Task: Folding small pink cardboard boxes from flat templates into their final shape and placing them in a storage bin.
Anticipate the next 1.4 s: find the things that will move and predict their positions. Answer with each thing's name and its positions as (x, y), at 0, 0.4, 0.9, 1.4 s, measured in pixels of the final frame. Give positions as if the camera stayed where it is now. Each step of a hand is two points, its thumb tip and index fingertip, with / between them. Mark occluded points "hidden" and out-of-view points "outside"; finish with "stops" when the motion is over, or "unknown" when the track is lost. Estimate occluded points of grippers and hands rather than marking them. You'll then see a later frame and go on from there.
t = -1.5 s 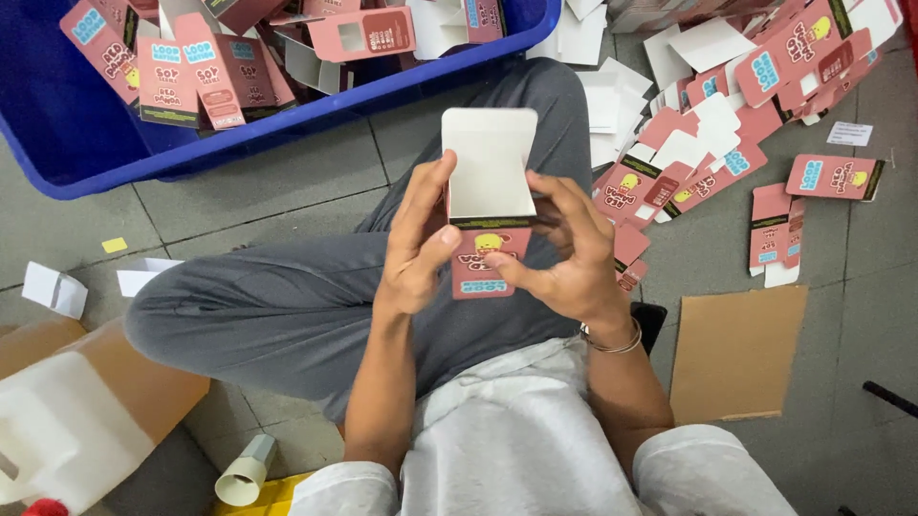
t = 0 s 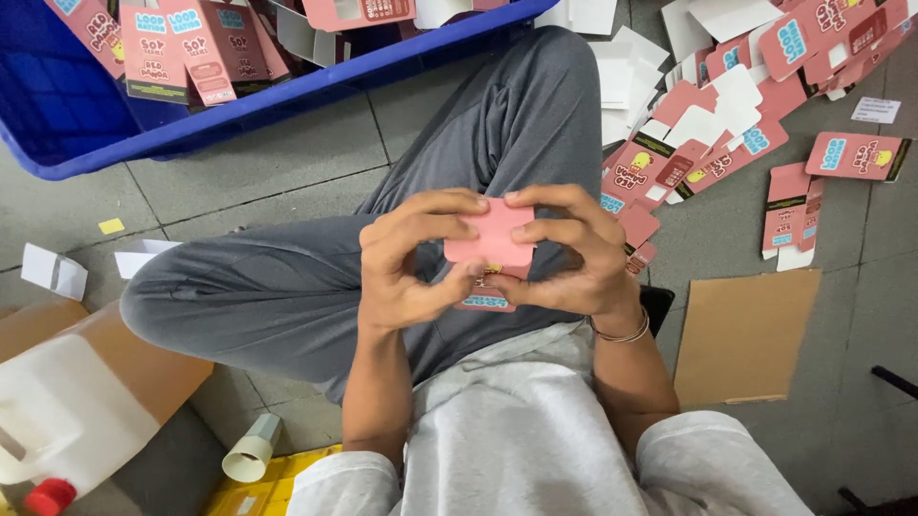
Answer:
left hand: (487, 258)/(477, 234) (475, 231)/(480, 220) (483, 259)/(495, 240) (484, 260)/(489, 244)

